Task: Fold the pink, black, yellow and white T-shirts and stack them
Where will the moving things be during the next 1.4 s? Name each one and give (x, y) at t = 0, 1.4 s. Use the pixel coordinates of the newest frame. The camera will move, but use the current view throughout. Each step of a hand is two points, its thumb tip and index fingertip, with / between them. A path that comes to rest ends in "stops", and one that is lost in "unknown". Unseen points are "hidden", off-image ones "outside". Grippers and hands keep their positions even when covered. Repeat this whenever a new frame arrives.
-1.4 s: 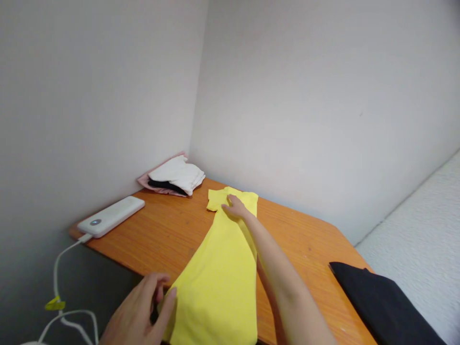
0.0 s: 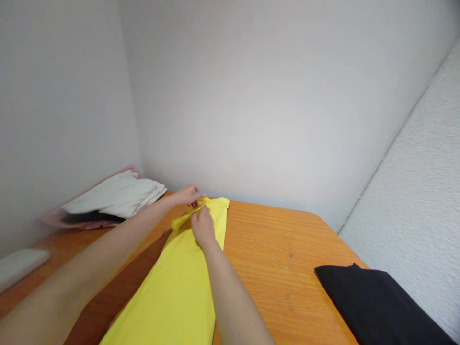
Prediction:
yellow T-shirt: (183, 273) outside
right hand: (194, 214)/(203, 205) (198, 250)/(202, 230)

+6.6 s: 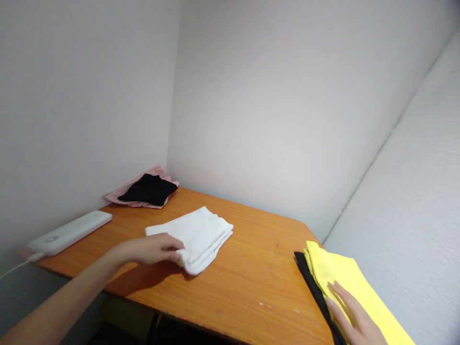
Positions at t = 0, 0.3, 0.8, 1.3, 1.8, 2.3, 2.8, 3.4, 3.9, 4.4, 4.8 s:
white T-shirt: (194, 237) (211, 262) (201, 268) (207, 291) outside hidden (228, 317) (211, 268) (215, 264) stops
left hand: (183, 254)/(180, 257) (221, 286)/(215, 282) (236, 266)/(231, 273) (233, 305)/(223, 314) (164, 184)/(164, 188) unknown
right hand: (333, 308)/(329, 290) (281, 310)/(277, 304) (258, 291)/(253, 295) (243, 288)/(240, 302) (400, 244)/(380, 252) unknown

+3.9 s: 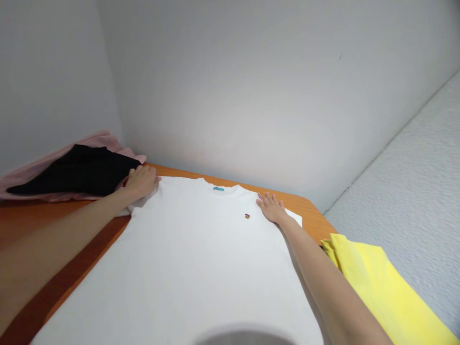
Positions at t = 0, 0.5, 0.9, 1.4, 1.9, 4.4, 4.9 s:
white T-shirt: (201, 264) (202, 267) (202, 267) (202, 267) (202, 267) (199, 268) (146, 287)
left hand: (159, 177)/(155, 177) (188, 184)/(188, 179) (209, 212)/(209, 199) (209, 211)/(209, 198) (204, 255)/(206, 230) unknown
right hand: (258, 200)/(260, 194) (245, 192)/(253, 183) (210, 213)/(218, 201) (246, 219)/(253, 206) (210, 263)/(217, 233) (249, 158)/(251, 159) (160, 162)/(166, 160)

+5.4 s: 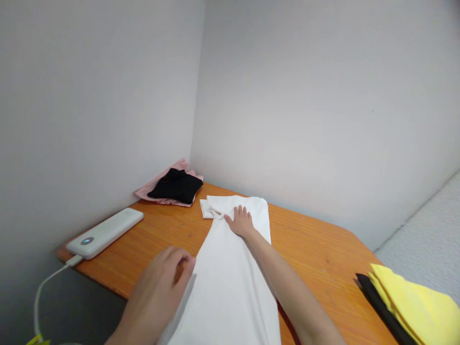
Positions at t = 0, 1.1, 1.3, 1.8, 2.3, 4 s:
white T-shirt: (230, 270) (242, 268) (242, 268) (235, 282) (245, 297) (243, 316)
left hand: (195, 261)/(191, 269) (228, 221)/(232, 222) (225, 221)/(230, 225) (214, 229)/(219, 223) (159, 336)/outside outside
right hand: (227, 216)/(235, 208) (249, 208)/(253, 201) (251, 215)/(252, 203) (255, 216)/(252, 208) outside (282, 312)/(283, 320)

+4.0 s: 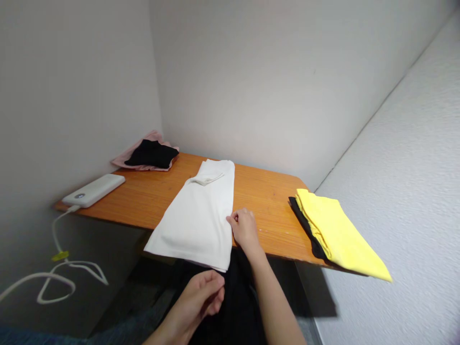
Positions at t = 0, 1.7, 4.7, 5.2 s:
white T-shirt: (201, 216) (220, 199) (335, 224) (335, 224)
left hand: (218, 280)/(219, 289) (186, 176)/(181, 167) (198, 175)/(196, 163) (161, 155)/(163, 153)
right hand: (232, 217)/(232, 222) (261, 191)/(256, 191) unknown

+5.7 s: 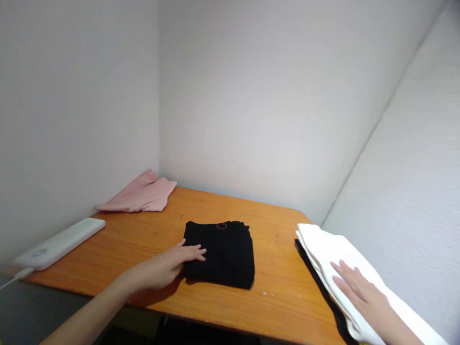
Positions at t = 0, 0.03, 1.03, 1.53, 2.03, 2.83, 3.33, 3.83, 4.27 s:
black T-shirt with heart print: (219, 252) (222, 258) (219, 272) (230, 307) (226, 258) stops
left hand: (183, 259)/(205, 258) (182, 264)/(205, 264) (222, 295)/(222, 285) unknown

